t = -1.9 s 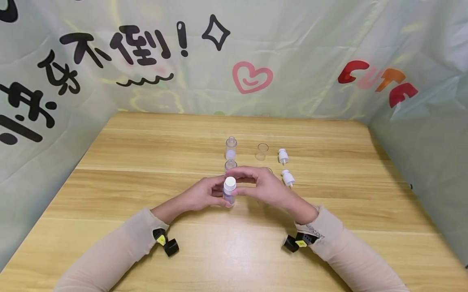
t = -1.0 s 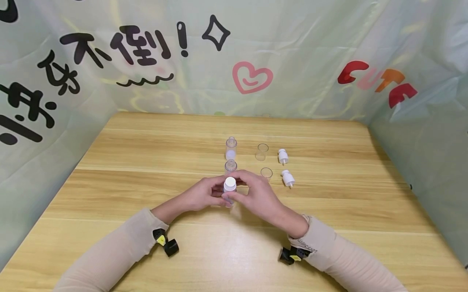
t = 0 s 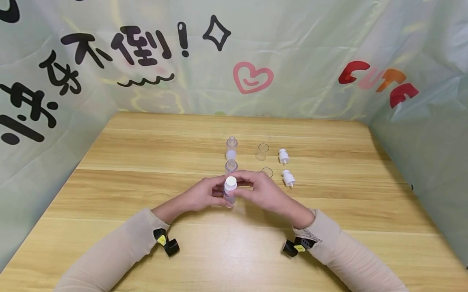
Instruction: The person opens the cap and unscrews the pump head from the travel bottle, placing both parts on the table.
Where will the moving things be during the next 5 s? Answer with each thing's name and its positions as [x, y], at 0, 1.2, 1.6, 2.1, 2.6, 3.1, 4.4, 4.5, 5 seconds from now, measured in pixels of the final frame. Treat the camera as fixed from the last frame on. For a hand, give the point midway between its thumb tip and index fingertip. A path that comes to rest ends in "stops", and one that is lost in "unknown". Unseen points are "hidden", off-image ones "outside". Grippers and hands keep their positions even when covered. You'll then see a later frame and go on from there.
right hand: [230, 188] [233, 187] [232, 187] [231, 186] [229, 184] [229, 186] [229, 185] [229, 184] [234, 175]

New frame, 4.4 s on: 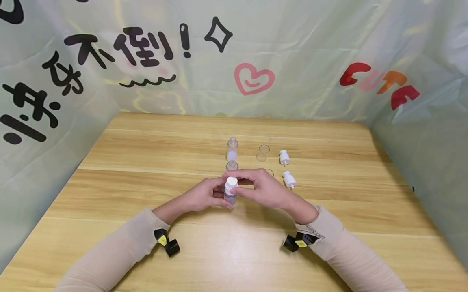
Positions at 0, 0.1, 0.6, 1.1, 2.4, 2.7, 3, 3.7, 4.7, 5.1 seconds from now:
white pump head: [231, 186] [232, 186] [235, 177] [240, 171] [268, 173] [276, 174] [284, 176] [297, 186] [299, 200] [299, 201]
right hand: [230, 185] [230, 185] [235, 176] [241, 169] [270, 169] [279, 170] [286, 171] [298, 181] [300, 196] [300, 198]

